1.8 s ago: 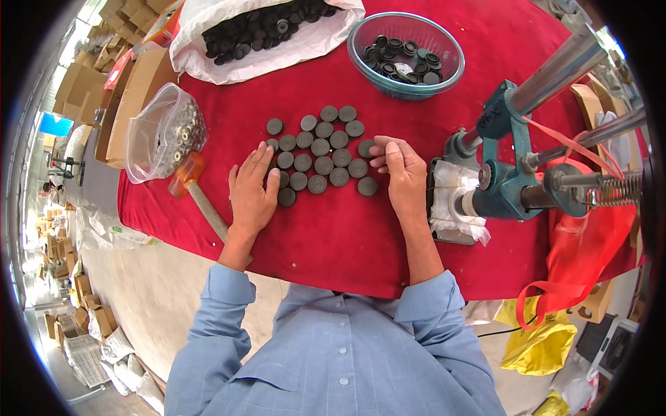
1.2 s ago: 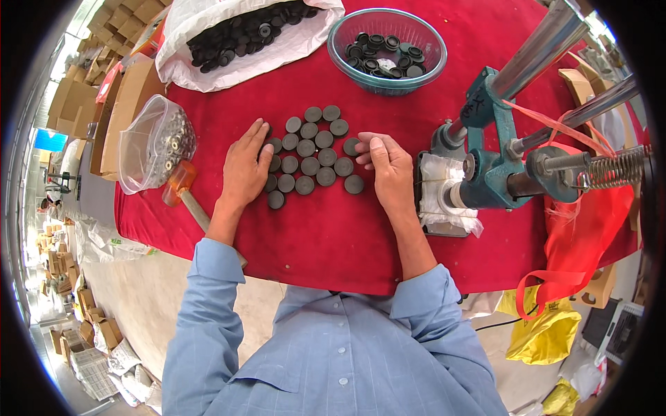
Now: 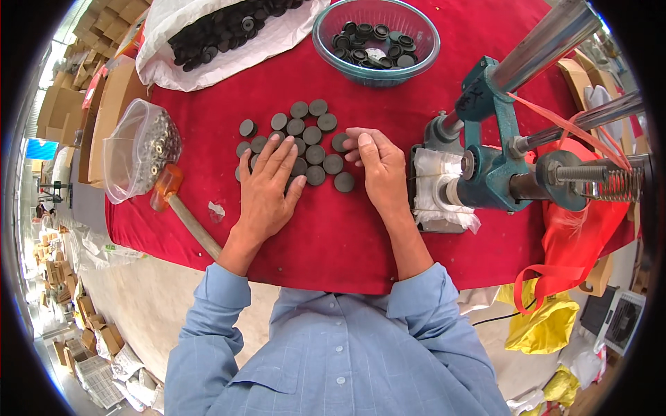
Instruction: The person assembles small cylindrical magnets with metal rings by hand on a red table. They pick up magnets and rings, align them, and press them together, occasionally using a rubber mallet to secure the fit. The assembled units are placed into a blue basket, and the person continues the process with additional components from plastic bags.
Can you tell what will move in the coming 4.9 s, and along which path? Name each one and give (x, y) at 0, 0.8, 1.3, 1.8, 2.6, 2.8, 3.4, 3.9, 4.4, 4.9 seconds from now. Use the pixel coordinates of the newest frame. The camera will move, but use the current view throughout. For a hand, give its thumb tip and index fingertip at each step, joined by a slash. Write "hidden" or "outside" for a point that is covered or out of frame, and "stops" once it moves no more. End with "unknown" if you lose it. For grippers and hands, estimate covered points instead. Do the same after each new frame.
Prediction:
cluster of dark grey discs: (300, 147) (295, 154) (301, 170) (310, 163) (315, 165) (315, 166) (293, 164) stops
dark grey round disc: (315, 175) (315, 175) (315, 175) (315, 175) (315, 175) (315, 175) (315, 175) (315, 175) (323, 201) (306, 191)
left hand: (296, 177)/(294, 146) (244, 130)/(243, 112) (287, 138)/(292, 112) (289, 155)/(296, 131) (301, 151)/(303, 118) (304, 148)/(305, 117) (237, 202)/(218, 174) (295, 238)/(281, 211) (300, 229)/(295, 200) (297, 235)/(289, 209)
right hand: (364, 134)/(348, 131) (356, 129)/(352, 114) (307, 123)/(303, 111) (367, 159)/(360, 147) (367, 168)/(360, 163) (367, 169)/(359, 163) (352, 181)/(359, 159) (348, 195)/(355, 166) (330, 204)/(322, 186) (319, 206)/(308, 187)

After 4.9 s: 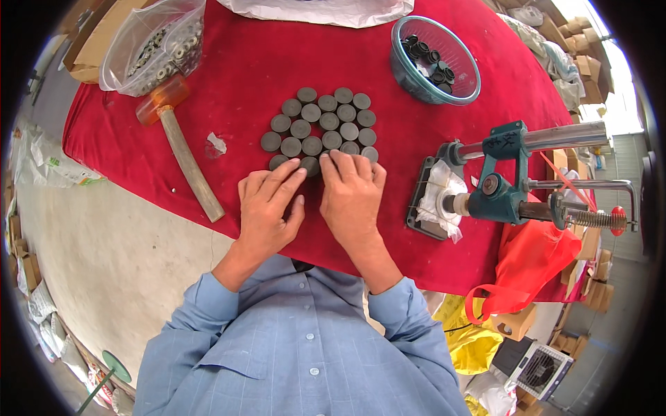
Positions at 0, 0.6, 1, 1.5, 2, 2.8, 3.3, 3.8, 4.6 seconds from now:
dark grey round disc: (327, 159) (326, 163) (328, 163) (340, 169) (339, 188) (323, 246) (317, 257) (311, 227) (321, 206)
left hand: (295, 200)/(303, 171) (278, 207)/(277, 167) (277, 206)/(277, 166) (278, 207)/(278, 168) (280, 207)/(280, 176) (319, 253)/(309, 238) (316, 267)/(300, 258) (312, 240)/(298, 240) (306, 225)/(300, 222)
right hand: (329, 178)/(327, 157) (328, 193)/(328, 162) (337, 182)/(339, 157) (332, 177)/(345, 153) (336, 203)/(355, 167) (324, 249)/(320, 226) (318, 261)/(316, 241) (319, 232)/(318, 218) (364, 192)/(369, 171)

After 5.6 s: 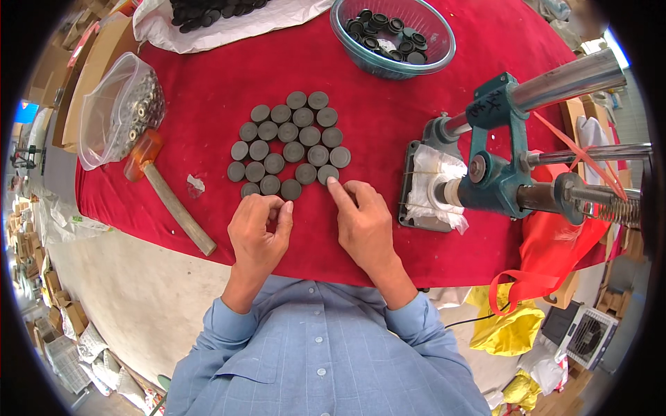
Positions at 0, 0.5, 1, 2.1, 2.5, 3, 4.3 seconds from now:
cluster of dark grey discs: (288, 145) (291, 137) (290, 136) (311, 161) (314, 166) stops
dark grey round disc: (328, 175) (328, 175) (328, 175) (328, 175) (328, 175) (387, 234) (499, 233)
dark grey round disc: hidden hidden hidden (319, 203) (319, 203) (319, 203) (404, 227)
left hand: (286, 203)/(280, 208) (297, 184)/(294, 155) (299, 188)/(296, 154) (305, 178)/(295, 123) (330, 227)/(333, 210) (371, 223)/(374, 205) (401, 236)/(406, 216)
right hand: (343, 206)/(333, 179) (340, 208)/(332, 183) (342, 202)/(339, 180) (325, 134)/(326, 110) (396, 249)/(394, 235) (424, 252)/(420, 241) (464, 214)/(490, 195)

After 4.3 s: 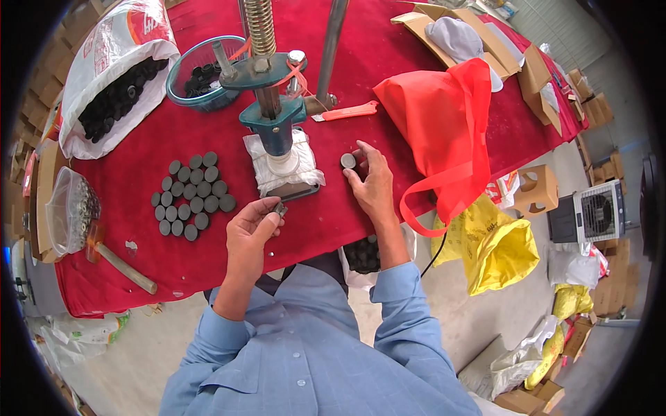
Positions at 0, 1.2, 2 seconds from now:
dark grey round disc: (348, 160) (326, 154) (326, 154)
dark grey round disc: (279, 209) (268, 165) hidden
left hand: (275, 216)/(276, 199) (285, 169)/(271, 144) (237, 218)/(235, 198)
right hand: (346, 173)/(358, 143) (333, 157)/(334, 139) outside

